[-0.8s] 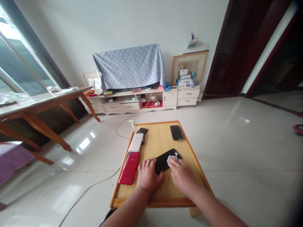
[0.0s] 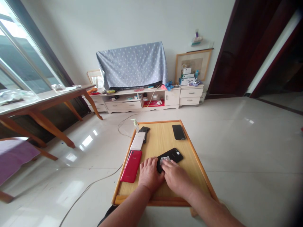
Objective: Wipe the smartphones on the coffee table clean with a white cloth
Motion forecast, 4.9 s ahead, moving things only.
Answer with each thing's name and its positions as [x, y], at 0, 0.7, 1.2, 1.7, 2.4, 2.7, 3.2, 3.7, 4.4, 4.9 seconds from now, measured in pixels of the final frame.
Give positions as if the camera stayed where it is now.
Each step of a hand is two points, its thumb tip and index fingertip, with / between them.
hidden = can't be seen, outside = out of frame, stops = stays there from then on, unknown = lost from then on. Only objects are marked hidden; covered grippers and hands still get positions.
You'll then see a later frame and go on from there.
white wiping cloth: [165, 160] [173, 148] [173, 159] [169, 161] [175, 151] [166, 152] [169, 150] [178, 154] [170, 158] [165, 154]
right hand: [168, 170]/[162, 162] [172, 156]/[168, 150] [174, 169]/[169, 161] [171, 171]/[165, 164] [174, 161]/[170, 154] [169, 162]/[163, 156] [170, 159]/[165, 153] [179, 164]/[175, 156] [171, 167]/[166, 160] [166, 162]/[161, 156]

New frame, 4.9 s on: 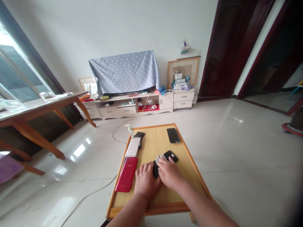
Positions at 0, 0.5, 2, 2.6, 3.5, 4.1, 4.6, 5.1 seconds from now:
white wiping cloth: [160, 159] [165, 156] [162, 164] [163, 160] [157, 159] [163, 154] [165, 154] [168, 152]
right hand: [161, 167]/[156, 162] [166, 170]/[162, 160] [165, 171]/[160, 164] [162, 169]/[161, 161] [157, 163]/[155, 159] [162, 158]/[161, 154] [164, 161]/[162, 154] [166, 160]/[165, 153]

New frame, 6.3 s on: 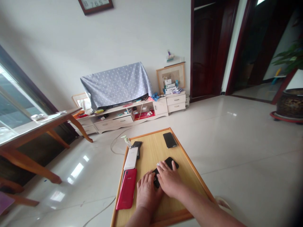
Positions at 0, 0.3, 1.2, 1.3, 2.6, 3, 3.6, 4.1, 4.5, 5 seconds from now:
white wiping cloth: [158, 165] [168, 158] [167, 161] [168, 162] [172, 167] [164, 172] [169, 164] [167, 163] [162, 165] [162, 166]
black smartphone with white sticker: [165, 171] [163, 172] [161, 172] [162, 172] [162, 172] [163, 171] [160, 173] stops
right hand: [159, 172]/[158, 164] [166, 167]/[165, 159] [166, 173]/[165, 164] [165, 174]/[165, 165] [169, 181]/[171, 168] [164, 184]/[164, 173] [166, 175]/[167, 166] [164, 173]/[165, 165] [162, 174]/[162, 167] [161, 174]/[161, 167]

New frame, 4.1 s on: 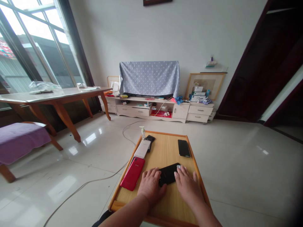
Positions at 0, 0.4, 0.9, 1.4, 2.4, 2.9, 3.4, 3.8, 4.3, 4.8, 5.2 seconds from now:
white wiping cloth: [179, 168] [174, 168] [173, 168] [170, 166] [167, 164] [171, 163] [171, 163] [166, 165] [169, 167] [174, 168] [168, 173]
right hand: [174, 175]/[176, 168] [171, 176]/[172, 169] [170, 175]/[171, 169] [168, 173]/[168, 167] [167, 169]/[166, 165] [169, 168]/[169, 164] [169, 169]/[169, 164] [166, 172]/[165, 166] [168, 174]/[166, 167] [173, 174]/[173, 167] [168, 182]/[166, 172]

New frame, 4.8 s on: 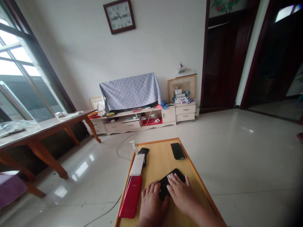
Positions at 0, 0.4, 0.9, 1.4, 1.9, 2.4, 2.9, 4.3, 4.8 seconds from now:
white wiping cloth: [169, 177] [165, 184] [167, 183] [171, 182] [175, 179] [179, 179] [177, 180] [167, 176] [167, 172]
right hand: [170, 184]/[170, 176] [166, 195]/[164, 184] [168, 194]/[166, 183] [171, 195]/[169, 183] [174, 193]/[174, 181] [177, 195]/[177, 182] [175, 193]/[175, 181] [167, 182]/[166, 177] [166, 179]/[165, 174]

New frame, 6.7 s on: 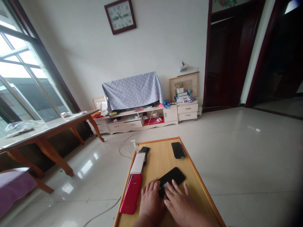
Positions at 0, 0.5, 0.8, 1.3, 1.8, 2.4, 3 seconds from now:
white wiping cloth: [165, 185] [169, 186] [179, 177] [176, 176] [170, 176] [161, 179] [161, 172]
right hand: [167, 198]/[164, 186] [171, 199]/[168, 187] [177, 189]/[177, 179] [175, 187]/[174, 178] [170, 187]/[169, 178] [163, 185]/[161, 178] [162, 176]/[161, 173]

